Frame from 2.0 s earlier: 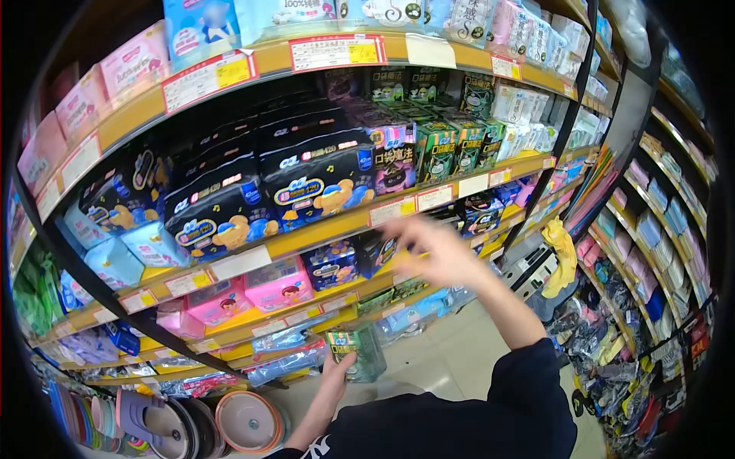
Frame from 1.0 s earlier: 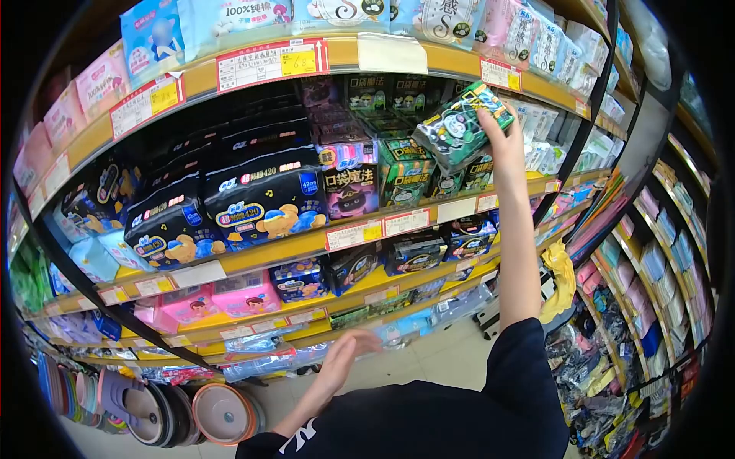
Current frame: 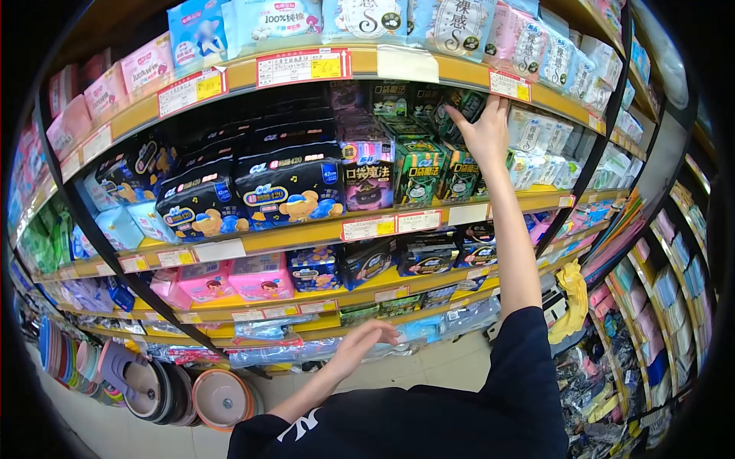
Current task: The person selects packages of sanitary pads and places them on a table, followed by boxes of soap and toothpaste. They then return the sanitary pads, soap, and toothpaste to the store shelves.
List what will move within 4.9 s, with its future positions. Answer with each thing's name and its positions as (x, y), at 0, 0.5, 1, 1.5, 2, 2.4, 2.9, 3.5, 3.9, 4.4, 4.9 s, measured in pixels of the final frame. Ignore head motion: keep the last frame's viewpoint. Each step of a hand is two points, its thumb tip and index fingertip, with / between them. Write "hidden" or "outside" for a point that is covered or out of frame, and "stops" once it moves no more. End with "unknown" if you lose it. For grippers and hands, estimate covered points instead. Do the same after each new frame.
black sanitary pad pack with bear: (289, 187) (289, 187) (291, 187) (289, 187) (297, 184) (305, 211) (232, 331) (193, 332) (201, 331) (201, 333) (311, 454)
black sanitary pad pack with bear: (202, 204) (202, 204) (202, 204) (202, 204) (202, 204) (202, 204) (202, 206) (203, 208) (206, 204) (276, 254) (292, 420)
left hand: (378, 332)/(393, 331) (354, 329)/(368, 325) (320, 323)/(330, 314) (296, 289)/(302, 274) (271, 238)/(240, 212) (298, 266)/(237, 214) (201, 373)/(202, 329) (176, 385)/(178, 344) (183, 383)/(184, 345) (189, 386)/(196, 350) outside
right hand: (453, 107)/(495, 86) (469, 135)/(491, 118) (307, 190)/(307, 138) (317, 197)/(289, 142) (325, 170)/(299, 129) (335, 207)/(291, 159) (221, 218)/(214, 160) (221, 168)/(222, 157) (232, 152)/(219, 150) (289, 202)/(279, 173) (255, 399)/(254, 402)

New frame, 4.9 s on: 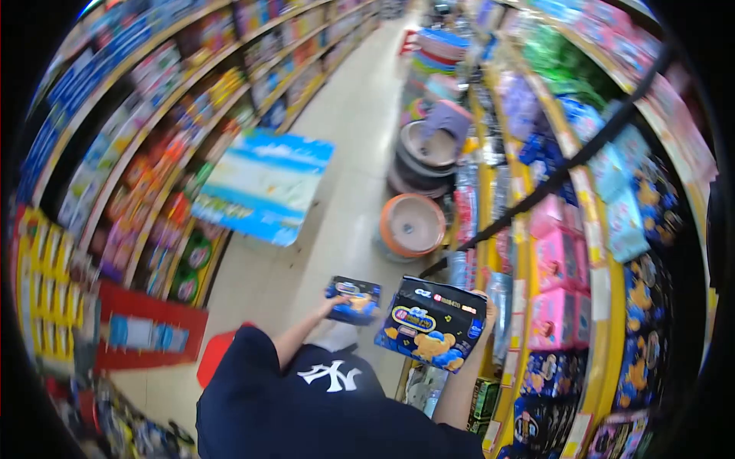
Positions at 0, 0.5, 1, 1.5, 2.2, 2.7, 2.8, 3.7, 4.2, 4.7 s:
black sanitary pad pack with bear: (353, 299) (217, 336) (208, 270) (200, 221) (238, 190) stops
black sanitary pad pack with bear: (432, 322) (311, 298) (266, 235) (247, 201) (269, 195) stops
left hand: (345, 299)/(340, 291) (218, 334)/(198, 339) (202, 268)/(196, 276) (197, 223)/(186, 229) (233, 190)/(228, 187) (227, 186)/(223, 186) (228, 191)/(222, 190) (203, 219)/(205, 221) (200, 209)/(203, 212) (200, 208)/(202, 211)
right hand: (472, 299)/(468, 296) (327, 286)/(323, 281) (278, 227)/(276, 225) (258, 190)/(258, 191) (278, 196)/(287, 193) (272, 200)/(282, 196) (268, 200)/(279, 198) (245, 252)/(250, 255) (244, 221)/(249, 221) (245, 222)/(251, 222)

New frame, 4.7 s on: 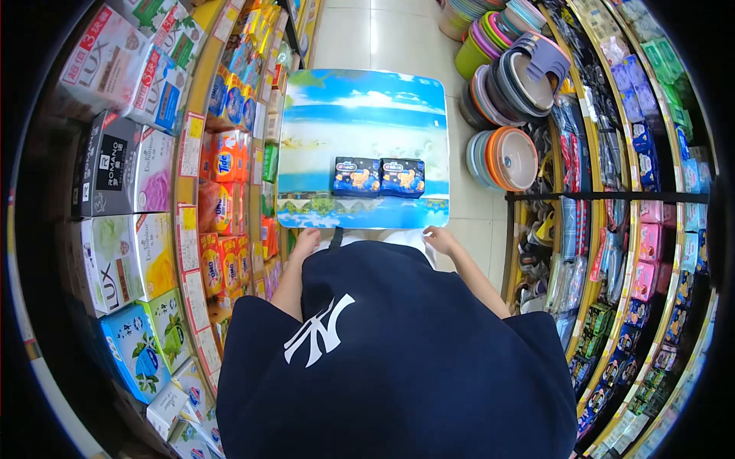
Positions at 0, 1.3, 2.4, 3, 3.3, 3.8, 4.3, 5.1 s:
black sanitary pad pack with bear: (357, 177) (357, 177) (357, 175) (349, 200) (373, 201) (477, 203) (581, 252) (627, 260)
black sanitary pad pack with bear: (402, 178) (402, 178) (402, 175) (394, 199) (442, 207) (516, 254) (595, 306) (681, 330)
left hand: (319, 231)/(320, 230) (321, 229)/(320, 229) (350, 148)/(347, 169) (346, 176)/(351, 189) (371, 186)/(380, 195) (480, 194)/(474, 177) (588, 242)/(586, 244) (637, 245)/(633, 251)
right hand: (426, 238)/(425, 232) (425, 244)/(424, 238) (425, 155)/(426, 173) (412, 183)/(409, 184) (466, 205)/(462, 204) (535, 269)/(526, 265) (596, 328)/(595, 316) (680, 342)/(678, 352)

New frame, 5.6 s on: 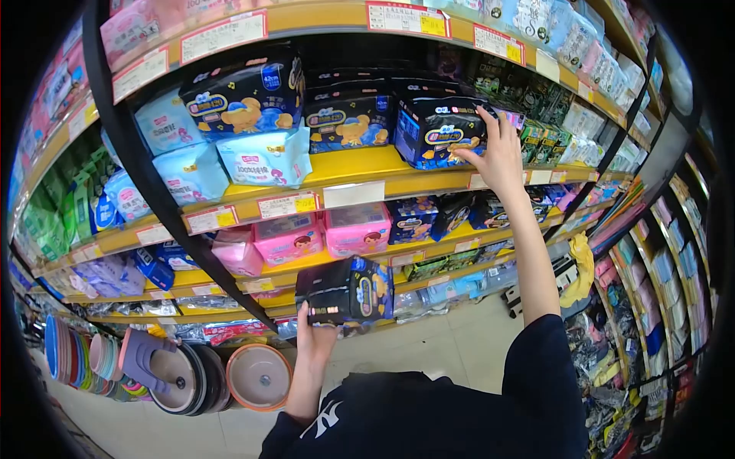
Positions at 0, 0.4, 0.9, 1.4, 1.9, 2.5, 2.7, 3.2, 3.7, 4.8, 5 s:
black sanitary pad pack with bear: (345, 291) (354, 211) (362, 139) (369, 154) hidden hidden hidden hidden hidden hidden hidden
black sanitary pad pack with bear: (442, 132) (457, 138) (457, 138) (457, 138) hidden hidden hidden hidden hidden hidden hidden
left hand: (304, 302)/(319, 290) (303, 228)/(316, 210) (322, 170)/(310, 155) (415, 279)/(414, 271) (504, 425)/(506, 424) outside outside outside unknown
right hand: (464, 149)/(484, 109) (408, 257)/(410, 178) (401, 144)/(406, 109) (447, 273)/(453, 256) outside outside unknown

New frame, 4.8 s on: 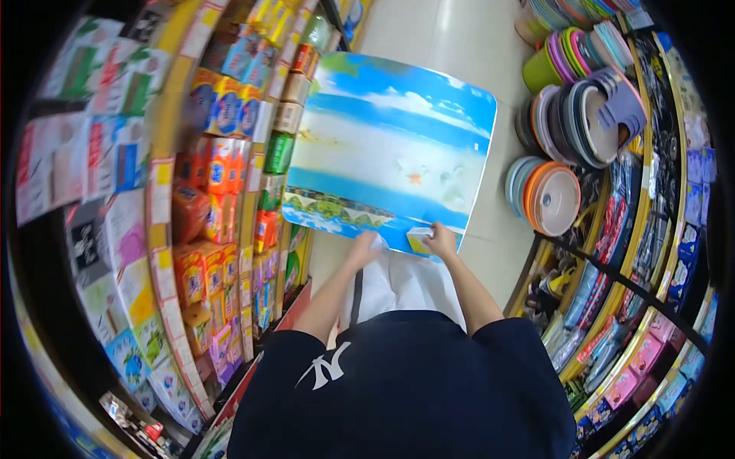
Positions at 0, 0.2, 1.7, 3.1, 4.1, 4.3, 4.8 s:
white and yellow soap box: (420, 240) (416, 227) (411, 197) (416, 203) stops
white and green soap box: (377, 242) (369, 218) (383, 196) stops
left hand: (382, 249)/(376, 233) (376, 225)/(372, 209) (374, 208)/(377, 185) (340, 270)/(339, 266) (363, 264)/(361, 259) stops
right hand: (426, 237)/(433, 226) (420, 225)/(426, 213) (422, 212)/(427, 188) (461, 280)/(461, 277) (464, 261)/(463, 258) (465, 259)/(464, 256) (467, 266)/(466, 262)

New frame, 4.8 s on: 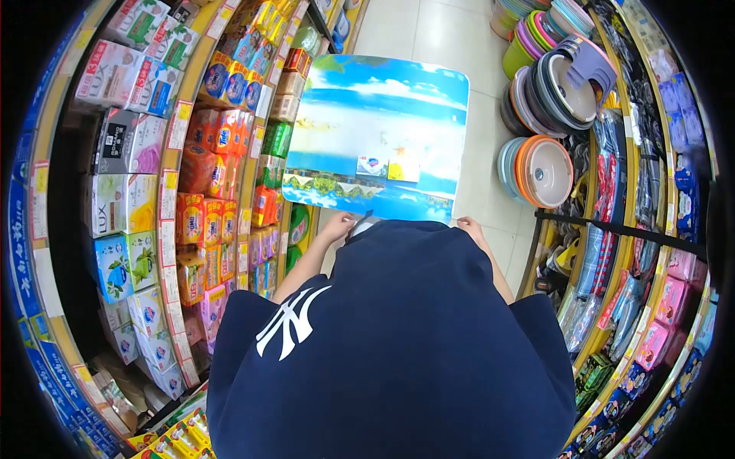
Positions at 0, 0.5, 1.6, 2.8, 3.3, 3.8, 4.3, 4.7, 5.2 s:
white and yellow soap box: (403, 171) (403, 171) (403, 171) (407, 188) (286, 169) (121, 366) (119, 339) stops
white and green soap box: (371, 165) (371, 165) (371, 165) (355, 198) (296, 273) (231, 346) (183, 377) (149, 393) (137, 392)
left hand: (354, 222)/(352, 220) (354, 228)/(352, 226) (333, 257)/(333, 257) (355, 198)/(341, 187) (294, 280)/(289, 284) (236, 357)/(237, 351) (194, 388)/(189, 378) (164, 391)/(159, 397) (141, 393)/(142, 394)
right hand: (458, 221)/(457, 220) (461, 230)/(460, 229) (416, 180)/(427, 180) (417, 189)/(424, 181) (301, 153)/(294, 149) (126, 373)/(101, 363) (123, 348)/(103, 332) (112, 346)/(95, 336) (112, 341)/(95, 333)

